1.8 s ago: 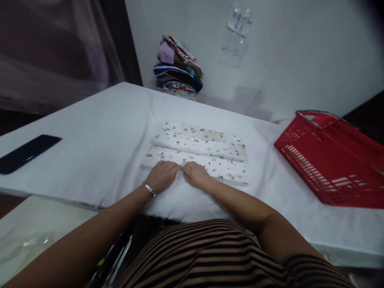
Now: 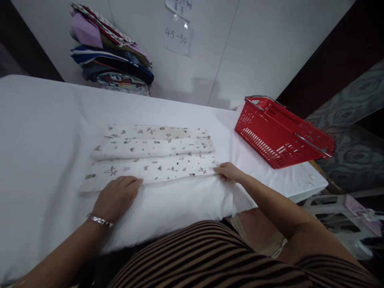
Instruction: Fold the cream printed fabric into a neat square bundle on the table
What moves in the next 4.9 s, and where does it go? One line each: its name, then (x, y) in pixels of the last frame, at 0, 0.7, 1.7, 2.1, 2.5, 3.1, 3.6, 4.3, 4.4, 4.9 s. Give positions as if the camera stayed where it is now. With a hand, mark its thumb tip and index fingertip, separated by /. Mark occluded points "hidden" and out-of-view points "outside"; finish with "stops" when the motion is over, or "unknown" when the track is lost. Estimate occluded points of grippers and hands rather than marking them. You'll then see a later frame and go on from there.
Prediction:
left hand: (136, 187)/(143, 183) (143, 184)/(145, 180) (181, 160)/(178, 165) (186, 166)/(184, 168) (191, 171)/(188, 174) (189, 169)/(187, 170) (189, 169)/(193, 171) (214, 169)/(213, 170) stops
right hand: (213, 170)/(219, 173) (215, 165)/(216, 167) (209, 159)/(208, 161) (212, 160)/(210, 161) (216, 173)/(214, 169) (216, 171)/(216, 171) (216, 168)/(215, 170) stops

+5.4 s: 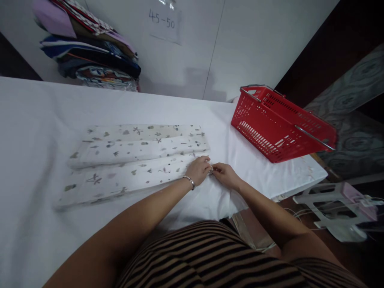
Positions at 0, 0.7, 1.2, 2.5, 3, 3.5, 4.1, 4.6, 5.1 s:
left hand: (210, 168)/(211, 171) (197, 172)/(197, 174) (194, 172)/(194, 173) (185, 159)/(186, 162) (200, 174)/(199, 176) (206, 171)/(204, 174) (206, 176)/(206, 178) (175, 178)/(179, 177) (167, 178)/(174, 173)

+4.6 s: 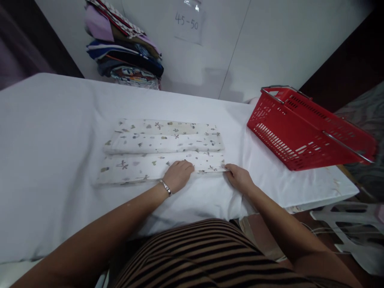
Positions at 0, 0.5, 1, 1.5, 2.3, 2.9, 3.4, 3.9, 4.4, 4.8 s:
left hand: (189, 172)/(193, 172) (182, 171)/(189, 168) (186, 170)/(185, 172) (181, 160)/(184, 156) (181, 154)/(181, 157) (188, 169)/(190, 166) (189, 173)/(191, 171) (172, 177)/(176, 176) stops
right hand: (228, 172)/(224, 168) (223, 171)/(217, 167) (215, 173)/(211, 171) (207, 160)/(201, 155) (200, 152)/(198, 153) (200, 153)/(197, 153) (207, 172)/(201, 168) (209, 172)/(202, 166) (181, 155)/(175, 152) (178, 159)/(172, 154)

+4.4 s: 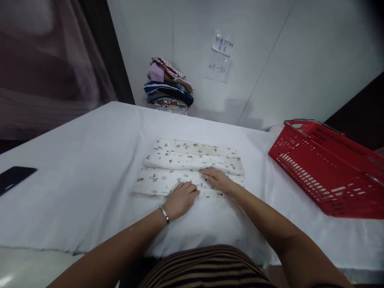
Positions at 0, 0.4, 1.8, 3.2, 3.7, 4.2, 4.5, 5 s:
left hand: (194, 197)/(200, 195) (193, 198)/(200, 195) (183, 190)/(188, 188) (151, 181)/(152, 181) (148, 191)/(154, 188) (172, 192)/(177, 187) (175, 193)/(179, 192) (175, 199)/(180, 192)
right hand: (206, 176)/(200, 172) (202, 179)/(197, 173) (211, 172)/(205, 168) (247, 188)/(242, 188) (246, 197)/(241, 194) (222, 199)/(217, 192) (210, 194)/(205, 191) (235, 201)/(228, 192)

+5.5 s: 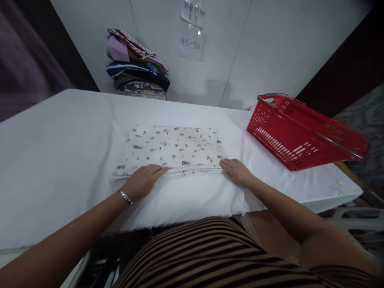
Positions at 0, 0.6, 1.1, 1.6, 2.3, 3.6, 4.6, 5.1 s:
cream printed fabric: (174, 150) (177, 152) (179, 153) (184, 156) (175, 154) stops
left hand: (153, 176)/(168, 170) (161, 177)/(176, 172) (155, 182)/(170, 174) (148, 190)/(162, 178) (127, 170)/(122, 161) (161, 150)/(159, 143) (179, 141)/(177, 133) (176, 138)/(174, 131)
right hand: (227, 170)/(218, 165) (231, 165)/(224, 161) (234, 169)/(224, 163) (204, 175)/(199, 162) (189, 138)/(192, 131) (211, 126)/(212, 129) (182, 138)/(181, 130) (186, 136)/(187, 130)

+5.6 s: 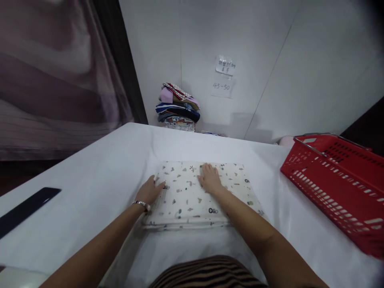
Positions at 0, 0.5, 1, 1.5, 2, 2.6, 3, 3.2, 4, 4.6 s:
cream printed fabric: (203, 191) (208, 194) (208, 199) (210, 203) (209, 204) (209, 204) (207, 204) stops
left hand: (164, 181)/(155, 176) (158, 195)/(154, 201) (143, 212)/(146, 217) (149, 225)/(145, 220) (146, 226)/(145, 219) (142, 226)/(146, 221) (149, 226)/(147, 221) (150, 225)/(148, 222) (147, 228)/(144, 230) (148, 227)/(146, 231)
right hand: (199, 176)/(203, 166) (190, 195)/(190, 182) (167, 228)/(162, 221) (152, 227)/(148, 224) (154, 223)/(152, 225) (151, 230)/(150, 228) (152, 224)/(152, 225) (152, 224)/(152, 225) (150, 227)/(152, 225) (151, 227)/(151, 228)

